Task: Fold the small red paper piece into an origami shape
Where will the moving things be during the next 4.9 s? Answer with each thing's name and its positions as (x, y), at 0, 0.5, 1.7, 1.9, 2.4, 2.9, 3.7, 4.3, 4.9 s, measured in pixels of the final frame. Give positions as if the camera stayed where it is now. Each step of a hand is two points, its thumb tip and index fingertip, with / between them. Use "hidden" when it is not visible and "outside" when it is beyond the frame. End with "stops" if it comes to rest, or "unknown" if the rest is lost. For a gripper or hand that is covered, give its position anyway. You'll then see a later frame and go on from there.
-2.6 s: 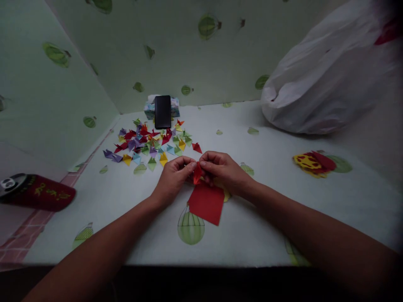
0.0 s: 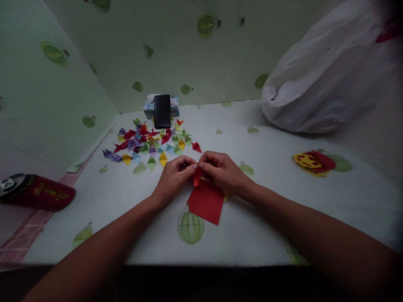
small red folded origami paper: (197, 176) (197, 179) (198, 179) (199, 180) (195, 174) (197, 170) (197, 169) (192, 167) (198, 161)
left hand: (199, 165)/(197, 168) (200, 169)/(198, 171) (202, 170)/(199, 174) (203, 171)/(200, 174) (198, 162)/(193, 166) (197, 162)/(196, 162) (198, 164)/(195, 161) (191, 158)/(187, 160) (193, 158)/(193, 159)
right hand: (198, 166)/(203, 170) (197, 164)/(202, 167) (197, 163)/(203, 169) (199, 163)/(205, 171) (194, 166)/(198, 167) (195, 164)/(200, 165) (196, 166)/(199, 165) (196, 170)/(196, 164) (196, 163)/(202, 166)

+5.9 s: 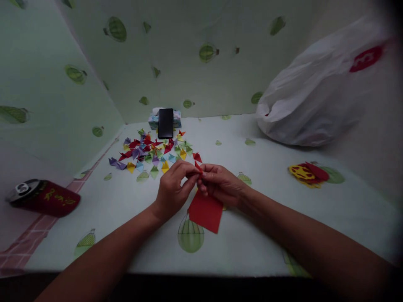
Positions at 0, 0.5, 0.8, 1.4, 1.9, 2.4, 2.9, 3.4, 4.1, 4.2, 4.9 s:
small red folded origami paper: (198, 168) (201, 166) (199, 169) (200, 172) (199, 175) (198, 167) (198, 173) (198, 173) (199, 180) (200, 178) (200, 167)
left hand: (197, 173)/(200, 175) (197, 176)/(202, 175) (201, 173)/(195, 173) (202, 174)/(199, 173) (199, 171)/(197, 176) (198, 171)/(193, 173) (197, 170)/(195, 175) (199, 171)/(195, 176) (202, 175)/(199, 178) (204, 176)/(199, 178) (201, 174)/(193, 170)
right hand: (198, 174)/(200, 175) (201, 172)/(202, 171) (199, 172)/(200, 172) (201, 166)/(205, 171) (200, 168)/(204, 174) (197, 172)/(202, 175) (198, 172)/(203, 176) (199, 170)/(204, 178) stops

